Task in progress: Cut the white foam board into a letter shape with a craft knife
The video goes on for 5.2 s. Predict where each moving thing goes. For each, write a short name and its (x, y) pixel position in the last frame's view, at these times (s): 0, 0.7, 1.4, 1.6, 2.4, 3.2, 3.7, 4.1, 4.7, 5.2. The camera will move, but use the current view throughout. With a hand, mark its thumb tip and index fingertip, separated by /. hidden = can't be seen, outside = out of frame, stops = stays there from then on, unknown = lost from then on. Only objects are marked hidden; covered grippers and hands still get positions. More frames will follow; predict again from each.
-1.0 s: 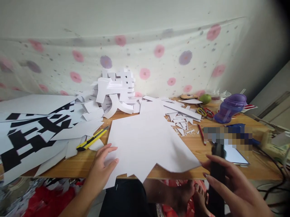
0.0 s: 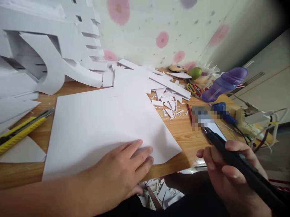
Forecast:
black craft knife: (245, 169) (206, 156) (201, 162) (201, 162) (203, 165) (206, 172) (208, 181) (204, 188) outside outside
left hand: (146, 191)/(153, 161) (145, 181)/(156, 165) (150, 180)/(155, 168) (150, 178)/(156, 167) (149, 182)/(154, 166) (150, 176)/(155, 164) (148, 175)/(156, 162) (147, 175)/(155, 163) (144, 181)/(155, 161) (142, 184)/(156, 161)
right hand: (229, 165)/(230, 147) (185, 151)/(187, 129) (174, 148)/(172, 137) (174, 148)/(171, 137) (175, 152)/(172, 137) (178, 158)/(175, 143) (180, 163)/(177, 149) (181, 168)/(178, 154) (180, 178)/(178, 164) (174, 181)/(176, 169)

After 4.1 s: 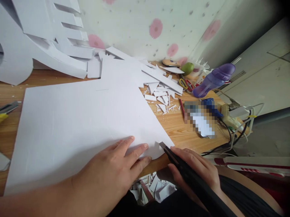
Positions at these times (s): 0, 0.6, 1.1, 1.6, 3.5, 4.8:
black craft knife: (197, 182) (200, 212) outside outside (190, 148) (215, 201)
left hand: (139, 174)/(147, 161) (136, 180)/(148, 158) (133, 183)/(149, 158) (131, 182)/(149, 158) (136, 182)/(146, 164) (134, 173)/(145, 162)
right hand: (174, 164)/(172, 150) (173, 174)/(171, 160) (167, 178)/(170, 165) (163, 182)/(165, 170) (169, 143)/(164, 130) (173, 170)/(171, 156)

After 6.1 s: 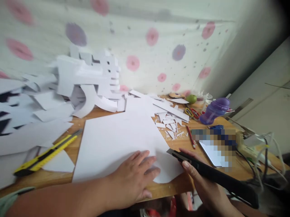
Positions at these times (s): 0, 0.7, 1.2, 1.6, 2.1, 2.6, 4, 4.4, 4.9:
large white foam board sheet: (125, 145) (129, 167) (160, 148) (157, 147) (152, 140) (148, 138) stops
black craft knife: (213, 175) (207, 171) outside outside (212, 200) (187, 207) (170, 192) (174, 199) (176, 207)
left hand: (154, 198)/(159, 172) outside/(167, 215) (127, 168)/(139, 169) (147, 202)/(164, 168) (145, 167)/(153, 152) (143, 188)/(156, 156) (145, 187)/(154, 150) (147, 183)/(155, 151) (146, 185)/(154, 150)
right hand: (182, 163)/(181, 150) (187, 164)/(178, 159) (205, 214)/(186, 202) (254, 206)/(230, 194) (181, 189)/(176, 178) (169, 193)/(165, 182) (157, 177)/(156, 167) (158, 182)/(157, 170) (161, 187)/(158, 176)

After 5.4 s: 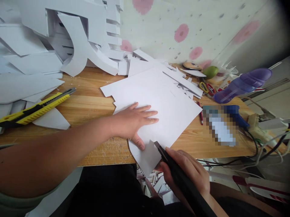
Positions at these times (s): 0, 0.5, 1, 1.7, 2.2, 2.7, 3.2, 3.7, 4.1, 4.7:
black craft knife: (184, 181) (185, 181) (187, 188) (178, 155) (177, 155) (179, 161) (183, 172) (188, 180) (191, 187) (259, 210)
right hand: (165, 163)/(166, 151) (171, 170)/(169, 157) (184, 182)/(180, 170) (163, 143)/(163, 135) (161, 143)/(162, 134) (161, 146)/(160, 136) (167, 159)/(164, 147) (176, 169)/(171, 157) (179, 174)/(174, 163) (224, 191)/(216, 178)

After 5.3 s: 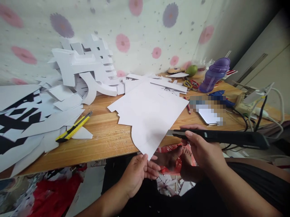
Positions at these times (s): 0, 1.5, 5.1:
large white foam board sheet: (149, 112) (148, 119) (148, 113)
black craft knife: (220, 137) (190, 132) (200, 147)
small white foam corner piece: hidden (154, 163) (100, 100)
left hand: (148, 153)/(155, 160) (156, 169)/(158, 169) (134, 145)/(135, 139)
right hand: (185, 132)/(182, 128) (164, 131)/(164, 128) (174, 144)/(171, 141)

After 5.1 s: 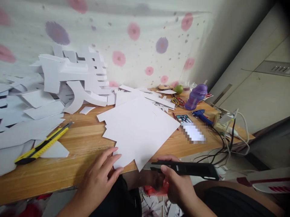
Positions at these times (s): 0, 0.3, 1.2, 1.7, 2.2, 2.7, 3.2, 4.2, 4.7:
large white foam board sheet: (137, 128) (136, 129) (136, 126) (136, 126) (136, 126) (136, 126) (137, 129) (136, 140) (152, 143)
black craft knife: (186, 169) (190, 170) (148, 167) (143, 164) (144, 167) (150, 185) (171, 171) hidden hidden
left hand: (119, 166)/(121, 159) (120, 167)/(124, 159) (121, 169)/(129, 161) (121, 168)/(129, 161) (124, 166)/(129, 160) (124, 165)/(129, 162) (112, 164)/(115, 154) (86, 147)/(94, 132) (116, 120)/(118, 115)
right hand: (161, 165)/(158, 161) (163, 162)/(163, 156) (138, 157)/(139, 150) (137, 156)/(137, 150) (135, 157)/(134, 152) (139, 175)/(136, 170) (153, 173)/(150, 172) unknown

